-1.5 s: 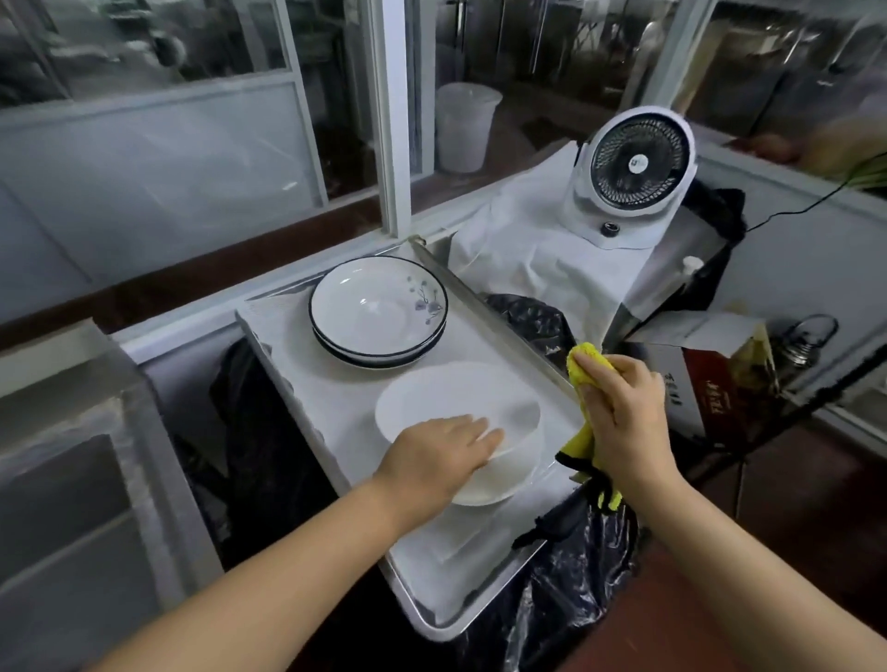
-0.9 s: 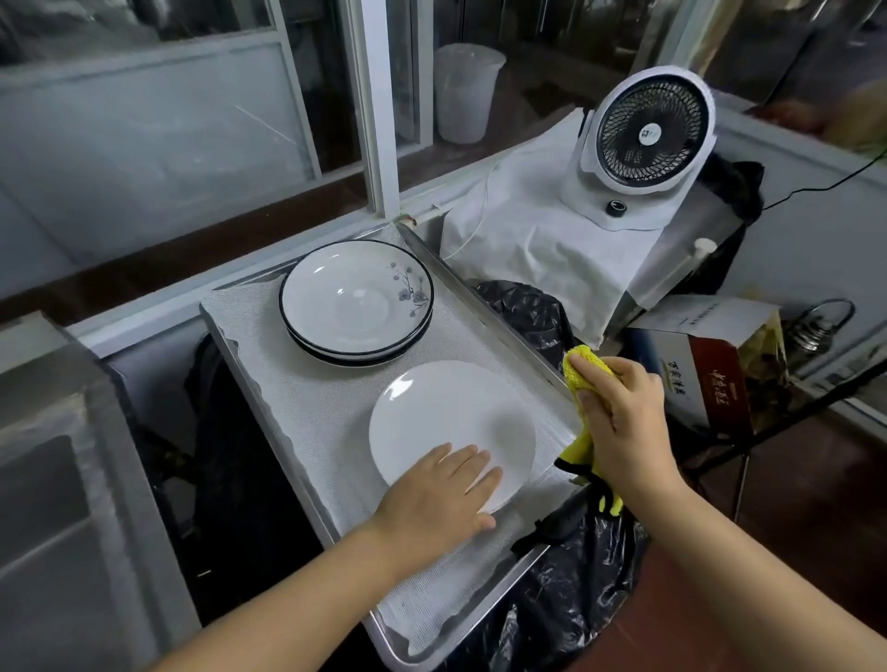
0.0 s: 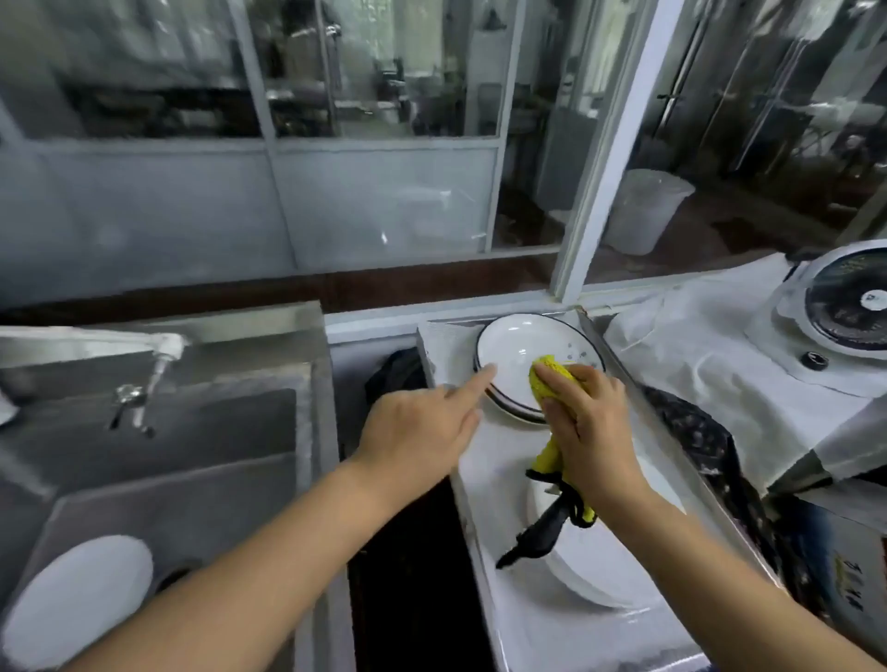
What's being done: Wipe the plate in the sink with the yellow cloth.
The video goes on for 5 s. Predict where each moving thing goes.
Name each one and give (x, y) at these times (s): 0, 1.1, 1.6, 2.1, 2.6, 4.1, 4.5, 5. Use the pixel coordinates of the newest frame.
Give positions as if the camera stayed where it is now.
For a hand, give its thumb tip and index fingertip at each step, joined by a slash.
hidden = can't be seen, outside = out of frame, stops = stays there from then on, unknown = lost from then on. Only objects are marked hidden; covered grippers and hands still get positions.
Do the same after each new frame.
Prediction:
yellow cloth with black trim: (552, 446) (91, 537) (107, 543) (94, 542) outside outside outside outside
plain white plate: (79, 599) (79, 599) (73, 605) (57, 592) outside outside outside outside
left hand: (474, 408)/(485, 370) outside (3, 655)/(9, 660) outside outside outside outside outside
right hand: (546, 400)/(533, 371) (93, 514)/(90, 497) (110, 523)/(110, 506) (99, 521)/(98, 500) outside outside outside outside

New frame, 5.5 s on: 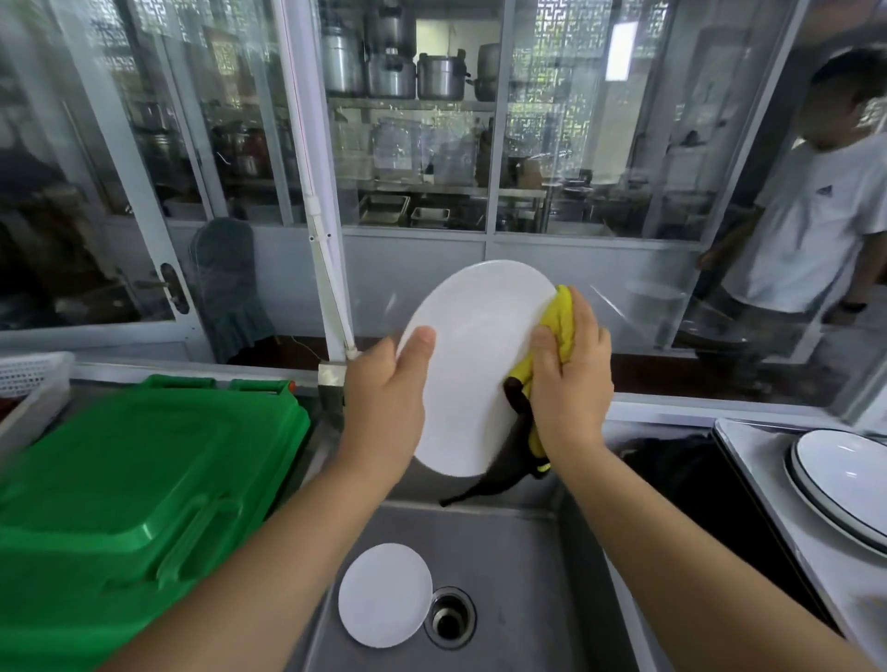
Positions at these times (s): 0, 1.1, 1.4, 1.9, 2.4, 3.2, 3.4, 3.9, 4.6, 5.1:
yellow cloth with black trim: (541, 374) (580, 365) (534, 407) (578, 353) (558, 429) (555, 368) (546, 353) (564, 363) (531, 335) (540, 374)
plain white plate: (478, 367) (482, 376) (492, 350) (467, 359) (480, 354) (464, 355) (473, 361) (471, 372) (467, 394) (474, 353)
left hand: (425, 328)/(423, 371) (420, 315)/(453, 334) (401, 294)/(436, 313) (369, 311)/(403, 332) (432, 325)/(424, 326) (405, 314)/(420, 328) (417, 312)/(431, 325) (415, 317)/(426, 326) (436, 350)/(446, 353) (443, 326)/(455, 323)
right hand: (545, 327)/(571, 286) (519, 352)/(535, 294) (437, 414)/(425, 357) (572, 338)/(572, 297) (525, 343)/(525, 306) (513, 351)/(510, 312) (473, 346)/(463, 303) (517, 360)/(503, 321) (512, 331)/(501, 296) (548, 300)/(534, 281)

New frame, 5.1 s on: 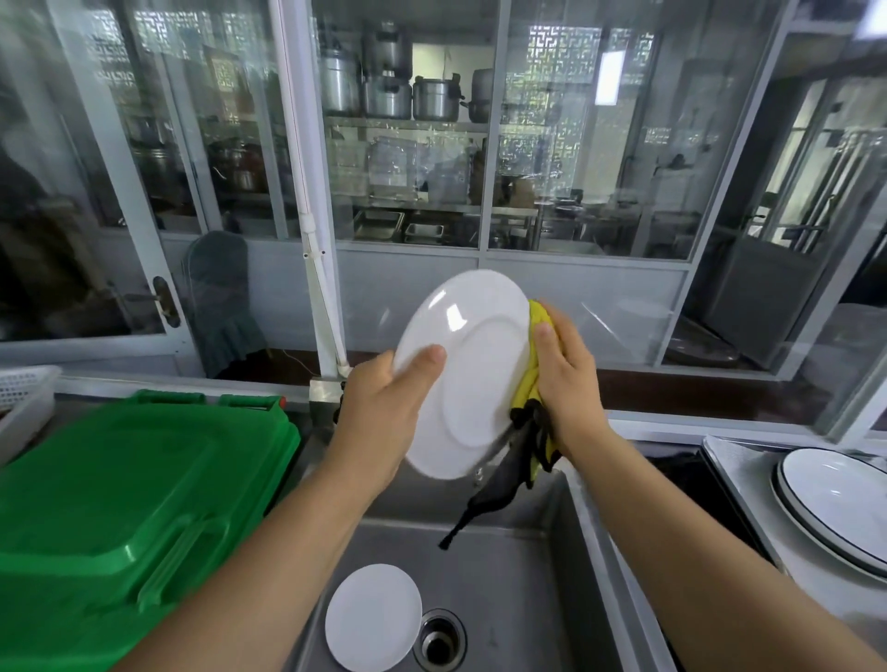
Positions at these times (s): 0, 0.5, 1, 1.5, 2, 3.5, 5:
yellow cloth with black trim: (529, 395) (542, 404) (544, 383) (545, 402) (547, 390) (531, 481) (575, 508)
plain white plate: (464, 374) (464, 409) (474, 369) (461, 407) (465, 374) (431, 384) (531, 447)
left hand: (434, 349)/(445, 345) (463, 371)/(455, 360) (443, 321)/(447, 320) (443, 349)/(447, 346) (413, 317)/(420, 319) (386, 348)/(388, 353) (485, 403)/(509, 417)
right hand: (537, 322)/(523, 303) (491, 372)/(510, 309) (516, 327)/(542, 273) (498, 372)/(522, 303) (543, 328)/(539, 290) (470, 399)/(470, 386) (498, 515)/(485, 465)

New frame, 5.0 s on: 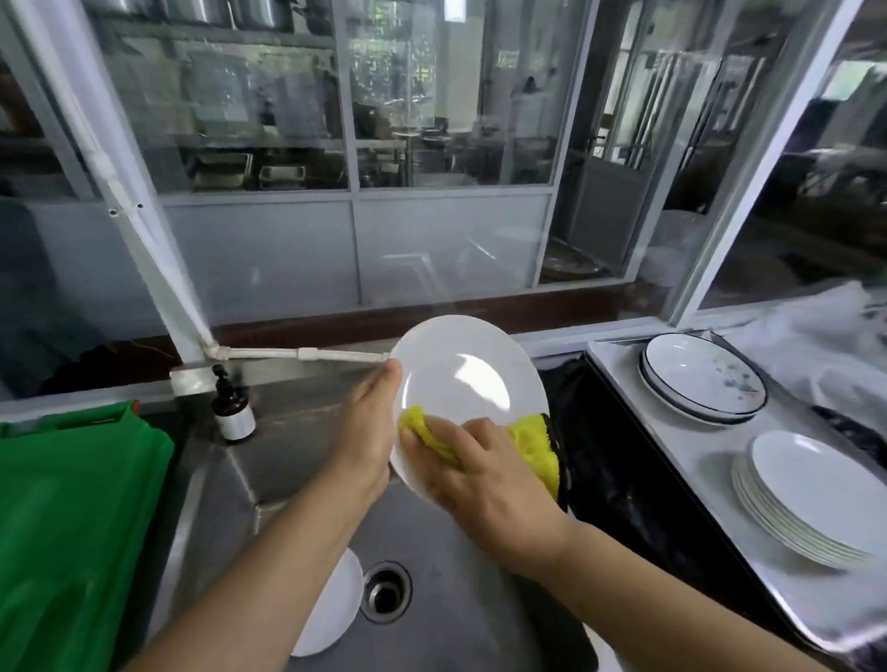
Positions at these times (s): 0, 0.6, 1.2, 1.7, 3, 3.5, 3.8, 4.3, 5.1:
yellow cloth with black trim: (506, 446) (881, 468) outside outside (515, 464) (389, 518) (387, 518) (396, 512) (402, 392)
plain white plate: (467, 409) (827, 424) outside (868, 474) (775, 464) stops
plain white plate: (324, 603) (324, 603) (324, 603) (324, 603) (324, 603) (324, 603) (313, 597) (308, 576) (321, 389)
left hand: (394, 358)/(423, 368) (712, 384)/(734, 392) (792, 424)/(812, 432) (760, 443)/(771, 440) (386, 518)/(383, 513) (305, 631)/(297, 647) (300, 623)/(295, 638) (278, 573)/(277, 592) (273, 382)/(288, 402)
right hand: (429, 474)/(407, 426) (855, 454)/(846, 423) outside outside (496, 447)/(484, 424) (377, 508)/(365, 489) (379, 504)/(367, 488) (388, 501)/(378, 485) (390, 385)/(376, 322)

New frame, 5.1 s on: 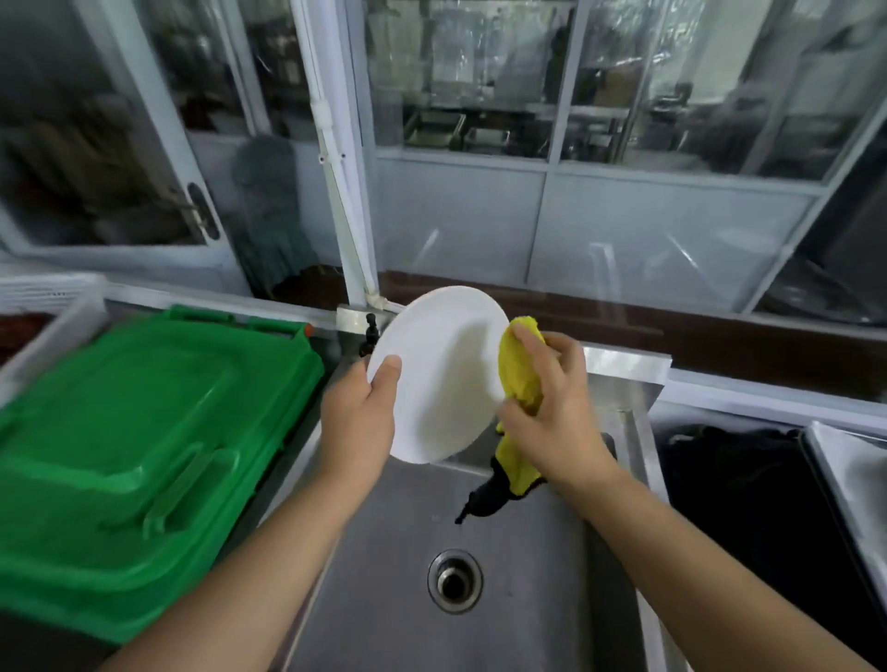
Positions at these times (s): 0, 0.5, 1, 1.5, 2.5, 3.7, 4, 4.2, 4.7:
yellow cloth with black trim: (518, 416) (581, 397) (548, 415) (485, 316) (612, 316) (664, 463) (616, 447) (591, 483) (544, 453)
plain white plate: (439, 374) (495, 403) (442, 360) (468, 417) (482, 395) (472, 298) (468, 325) (460, 339) (451, 335)
left hand: (389, 359)/(397, 384) (407, 356)/(441, 370) (312, 281)/(362, 320) (348, 302)/(393, 366) (420, 253)/(413, 336) (311, 215)/(365, 261) (308, 244)/(357, 283) (343, 277)/(372, 304) (408, 290)/(422, 317)
right hand: (508, 402)/(514, 325) (534, 345)/(539, 282) (479, 432)/(440, 383) (363, 307)/(346, 235) (474, 298)/(490, 181) (579, 410)/(572, 344) (605, 322)/(619, 286) (561, 334)/(564, 310) (455, 413)/(427, 364)

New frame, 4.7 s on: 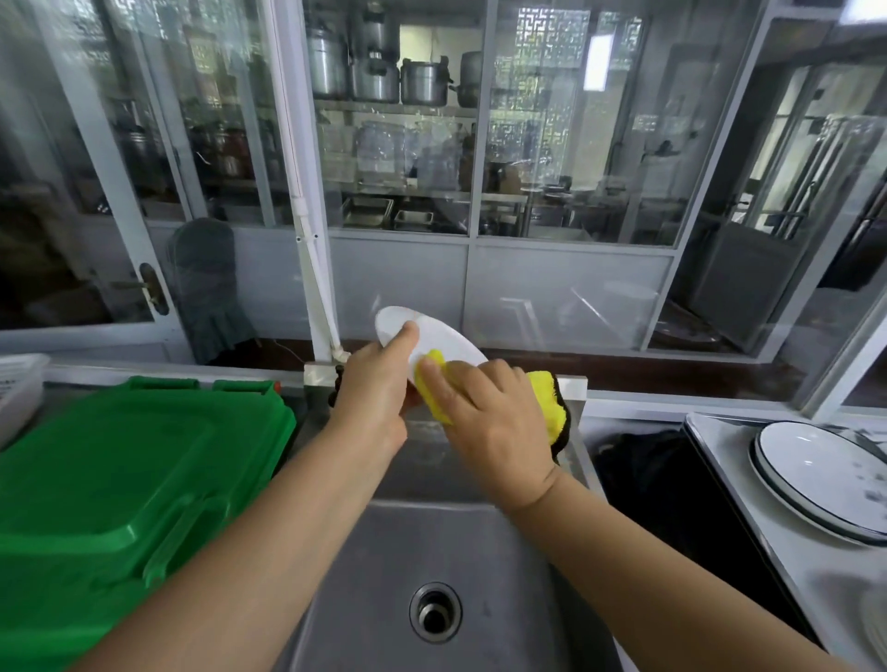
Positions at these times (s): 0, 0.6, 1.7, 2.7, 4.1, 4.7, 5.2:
yellow cloth with black trim: (506, 399) (518, 385) (516, 373) (551, 398) (560, 397) (585, 398) (580, 381)
plain white plate: (432, 353) (446, 350) (470, 402) (462, 400) (481, 405) (496, 388) (482, 369)
left hand: (412, 317)/(420, 335) (394, 316)/(408, 321) (456, 341)/(468, 346) (440, 334)/(443, 340) (476, 330)/(486, 351) (457, 348)/(463, 352) (427, 310)/(431, 307)
right hand: (450, 387)/(433, 355) (489, 365)/(506, 320) (491, 311)/(475, 261) (505, 352)/(517, 290) (505, 312)/(490, 274) (551, 323)/(564, 287) (574, 309)/(548, 266)

